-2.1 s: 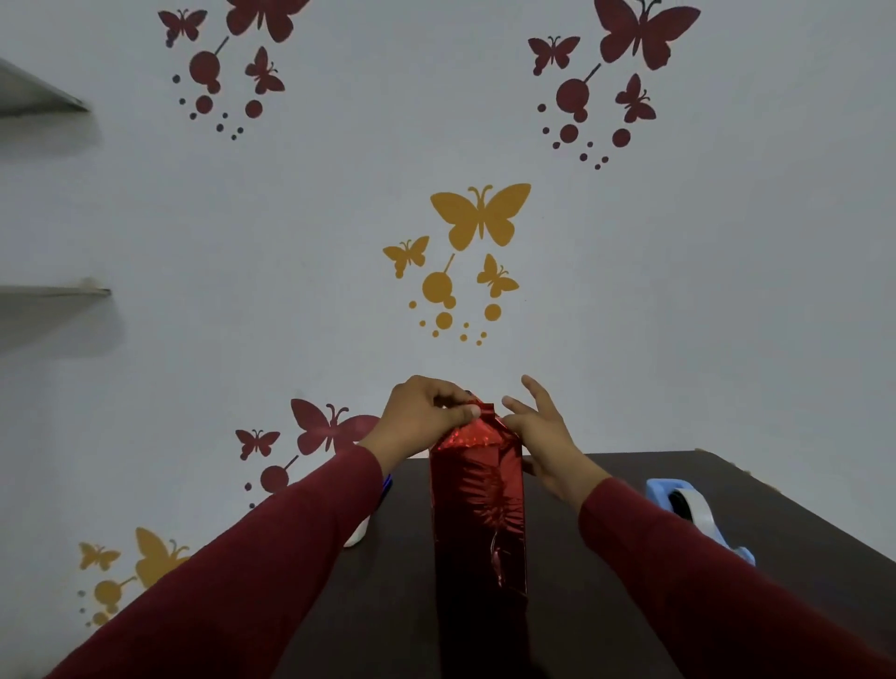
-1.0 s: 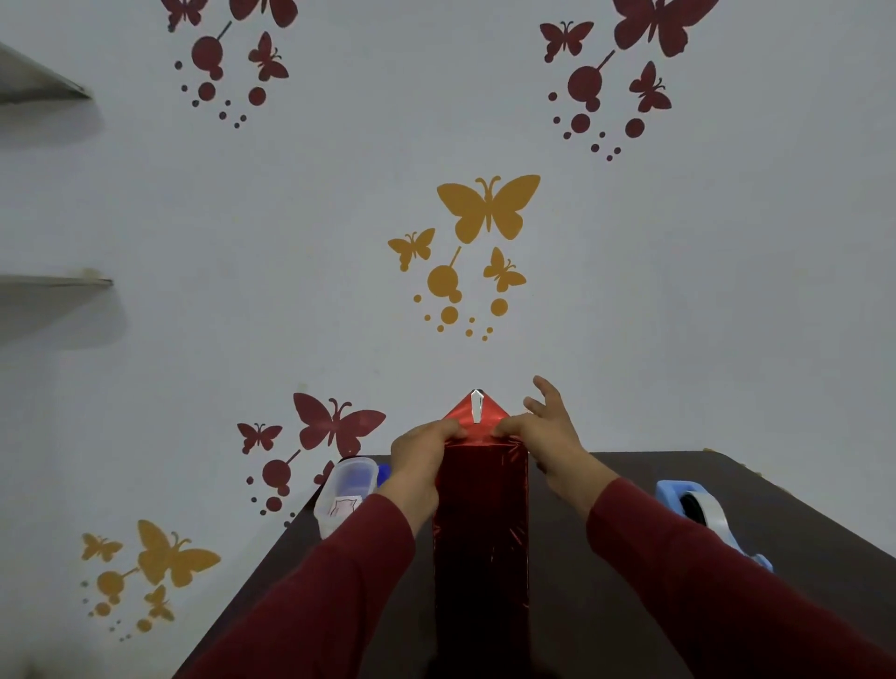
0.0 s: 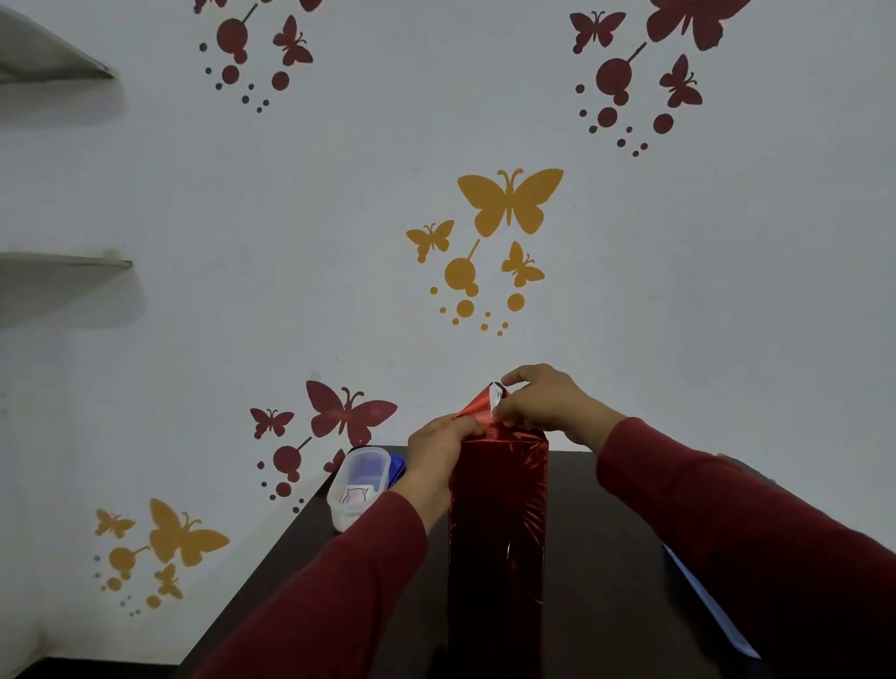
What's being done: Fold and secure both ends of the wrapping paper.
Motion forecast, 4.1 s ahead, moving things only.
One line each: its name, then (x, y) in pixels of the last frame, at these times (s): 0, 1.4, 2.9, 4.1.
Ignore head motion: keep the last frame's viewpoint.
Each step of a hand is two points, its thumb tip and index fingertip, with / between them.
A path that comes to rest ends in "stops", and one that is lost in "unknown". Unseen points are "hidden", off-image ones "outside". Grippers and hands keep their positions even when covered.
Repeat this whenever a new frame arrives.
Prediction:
box wrapped in red foil paper: (497, 515) (492, 511) (573, 505) (573, 505)
left hand: (483, 432)/(482, 422) (480, 422)/(475, 435) (781, 607)/(721, 504) (750, 603)/(737, 522)
right hand: (503, 407)/(505, 384) (511, 432)/(516, 388) (750, 561)/(757, 570) (788, 616)/(786, 635)

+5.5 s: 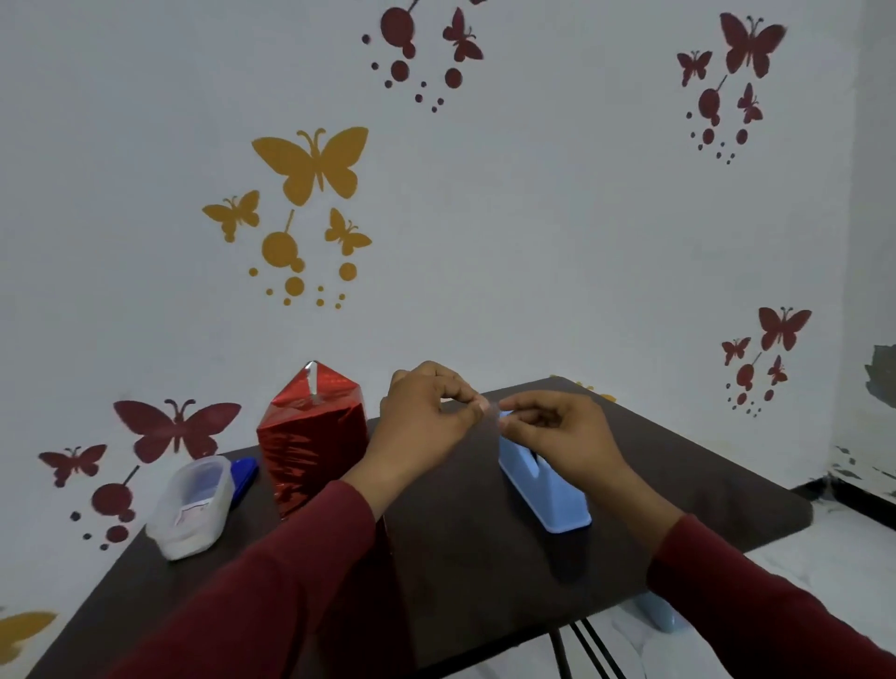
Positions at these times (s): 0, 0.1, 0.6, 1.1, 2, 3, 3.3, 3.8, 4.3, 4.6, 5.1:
box wrapped in red foil paper: (314, 445) (314, 445) (314, 445) (291, 498) (306, 489) (317, 489) (327, 480) stops
piece of clear tape: (493, 407) (462, 408) (331, 397) (322, 390) (324, 401) (324, 402) hidden hidden hidden hidden hidden
left hand: (486, 400)/(487, 407) (457, 392)/(460, 397) (304, 361)/(302, 347) (305, 386)/(304, 400) (312, 396)/(306, 405) (309, 397)/(300, 399) (267, 373)/(260, 364) (559, 502)/(519, 423) (562, 505)/(529, 429) (555, 504)/(527, 431) (552, 510)/(528, 435)
right hand: (503, 424)/(500, 408) (470, 424)/(468, 414) (347, 400)/(351, 403) (340, 387)/(347, 386) (331, 404)/(358, 386) (334, 400)/(337, 404) (386, 387)/(389, 390) (571, 437)/(566, 435) (547, 460)/(552, 462) (551, 448)/(554, 452) (560, 475)/(557, 467)

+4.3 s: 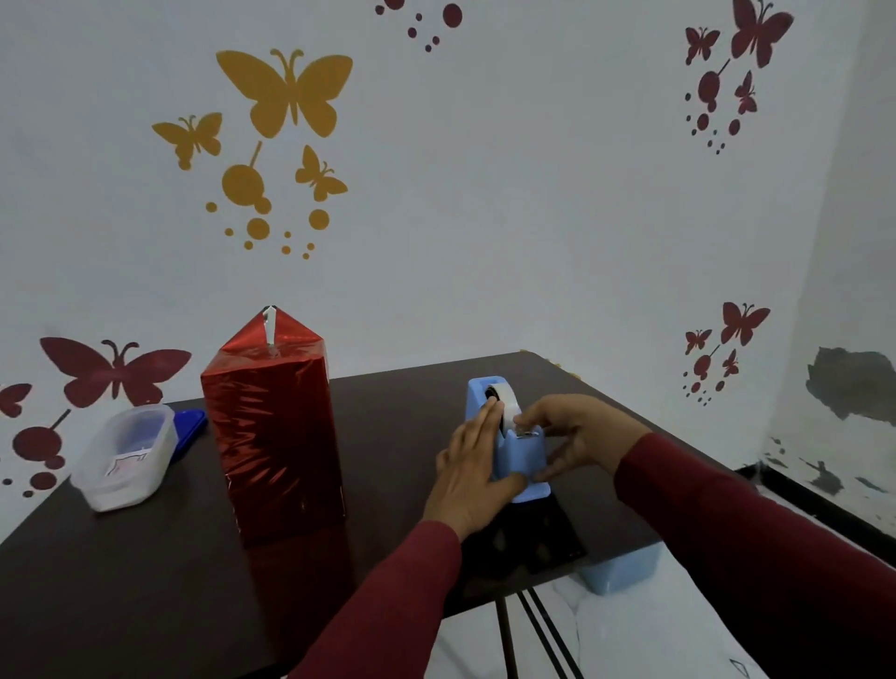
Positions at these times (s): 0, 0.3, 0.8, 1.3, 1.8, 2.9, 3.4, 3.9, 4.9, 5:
piece of clear tape: hidden hidden hidden (533, 450) (560, 440) (554, 439) (516, 407) (323, 332) (237, 351) (238, 352)
left hand: (523, 476)/(498, 399) (517, 475)/(496, 400) (513, 480)/(495, 404) (508, 475)/(497, 408) (562, 441)/(557, 426) (545, 427)/(548, 438) (462, 406)/(465, 401) (242, 362)/(246, 350) (216, 369)/(232, 374) (217, 368)/(235, 373)
right hand: (513, 430)/(517, 433) (519, 419)/(520, 423) (524, 447)/(522, 439) (532, 463)/(529, 468) (606, 418)/(556, 447) (565, 447)/(564, 435) (525, 411)/(520, 405) (338, 329)/(333, 326) (256, 343)/(238, 341) (251, 350)/(243, 345)

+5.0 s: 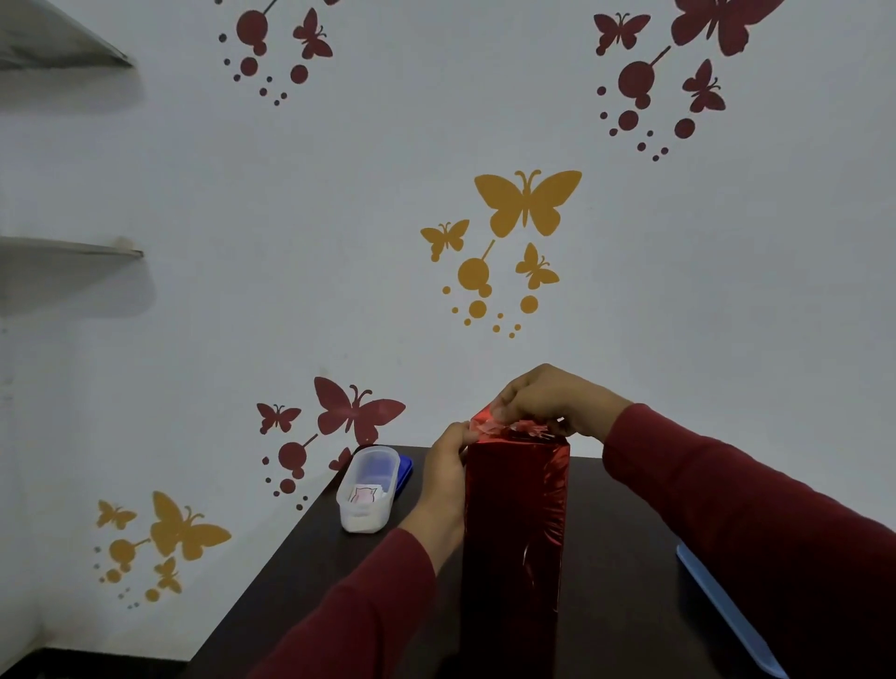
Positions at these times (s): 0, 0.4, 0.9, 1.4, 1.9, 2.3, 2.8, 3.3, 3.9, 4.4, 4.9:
box wrapped in red foil paper: (514, 518) (515, 513) (512, 513) (510, 513) (515, 525) (517, 522) (538, 518) stops
left hand: (485, 438)/(503, 446) (482, 419)/(497, 436) (481, 430)/(483, 437) (492, 423)/(477, 441) (484, 432)/(478, 380) (530, 386)/(528, 384) (613, 441)/(609, 441) (815, 627)/(761, 509) (802, 632)/(749, 512) (798, 631)/(754, 521) (777, 614)/(761, 525)
right hand: (503, 424)/(495, 419) (494, 427)/(491, 411) (510, 414)/(499, 390) (512, 405)/(508, 408) (504, 456)/(501, 421) (537, 465)/(525, 413) (623, 455)/(623, 449) (808, 555)/(813, 572) (756, 547)/(752, 561) (779, 587)/(776, 586) (783, 628)/(804, 656)

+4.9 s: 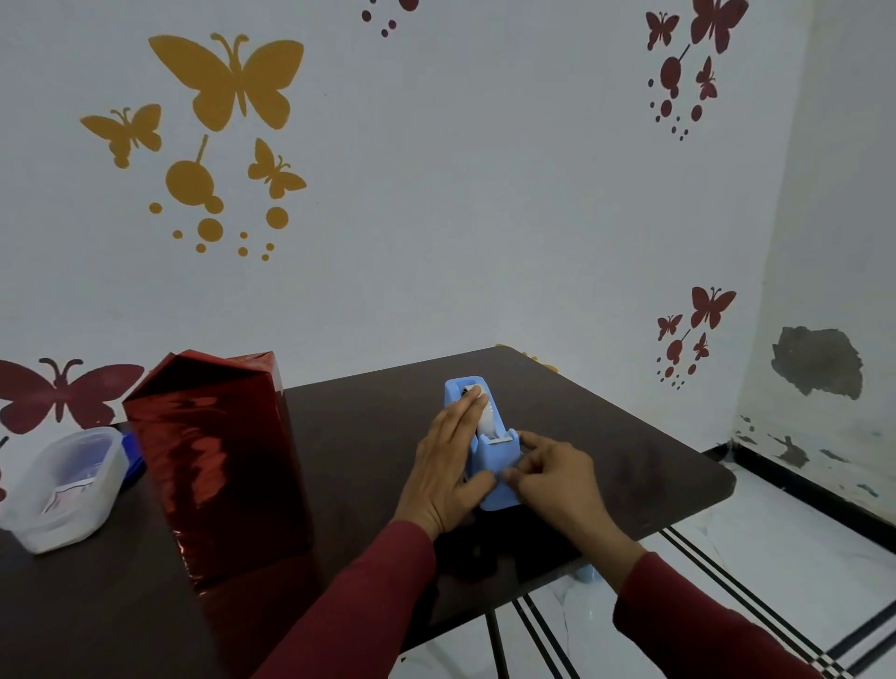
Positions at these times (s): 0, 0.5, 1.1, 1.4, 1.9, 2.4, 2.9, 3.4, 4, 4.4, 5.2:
box wrapped in red foil paper: (217, 470) (217, 470) (217, 470) (217, 470) (217, 470) (217, 470) (217, 470) (216, 472) (217, 475) (213, 479) (199, 481)
piece of clear tape: (505, 463) (550, 430) (554, 436) (555, 425) (538, 432) (522, 402) (304, 332) (270, 348) hidden hidden (196, 338)
left hand: (492, 464)/(482, 395) (490, 457)/(487, 396) (555, 423)/(549, 422) (552, 405)/(549, 409) (535, 410)/(532, 412) (478, 381)/(487, 354) (272, 325)/(259, 290) (216, 336)/(215, 343) (211, 355)/(190, 352) (180, 368)/(180, 373) (178, 381)/(169, 373)
right hand: (500, 472)/(509, 489) (570, 419)/(545, 440) (567, 423)/(538, 441) (576, 422)/(566, 407) (545, 444)/(560, 412) (533, 423)/(548, 395) (312, 331)/(323, 290) (252, 359)/(285, 301) (240, 371)/(287, 299) (229, 374)/(282, 290) (194, 339)/(206, 300)

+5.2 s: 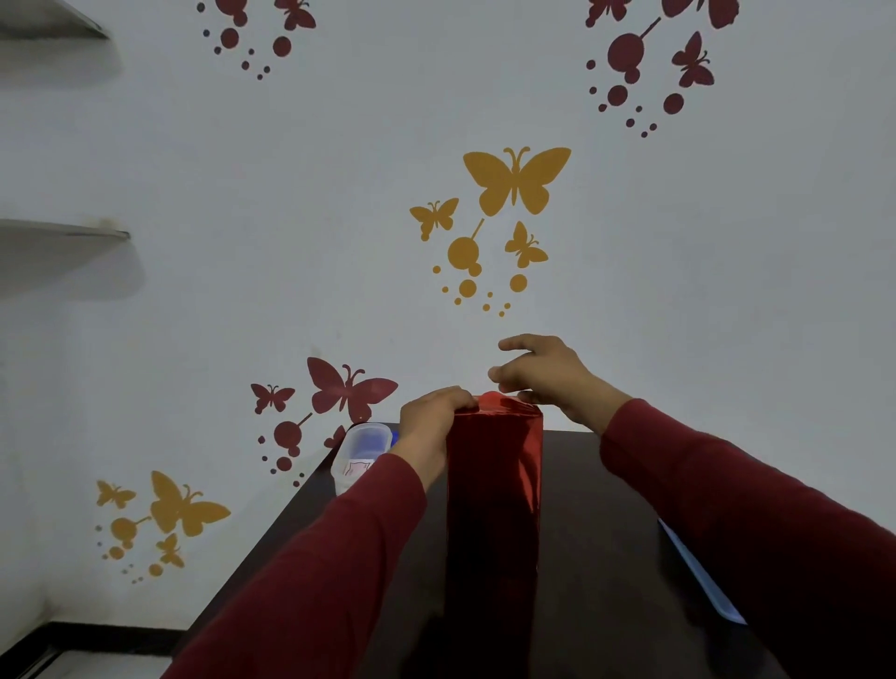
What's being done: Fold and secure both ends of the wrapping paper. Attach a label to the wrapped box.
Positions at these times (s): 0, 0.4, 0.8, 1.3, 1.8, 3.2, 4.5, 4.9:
box wrapped in red foil paper: (494, 487) (493, 488) (494, 489) (495, 487) (496, 485) (497, 520) (502, 526) (502, 526)
piece of clear tape: (491, 377) (487, 393) (483, 404) (483, 405) (500, 404) hidden hidden hidden
left hand: (477, 406)/(475, 399) (477, 407)/(470, 400) (473, 406)/(467, 395) (487, 370)/(474, 393) (471, 391)/(468, 393) (451, 484)/(467, 505) (362, 446)/(369, 436) (342, 447)/(361, 450)
right hand: (494, 378)/(500, 349) (501, 391)/(497, 365) (496, 394)/(495, 369) (490, 396)/(495, 364) (514, 394)/(512, 376) (522, 477)/(520, 510) (387, 492)/(391, 481) (391, 473)/(391, 462)

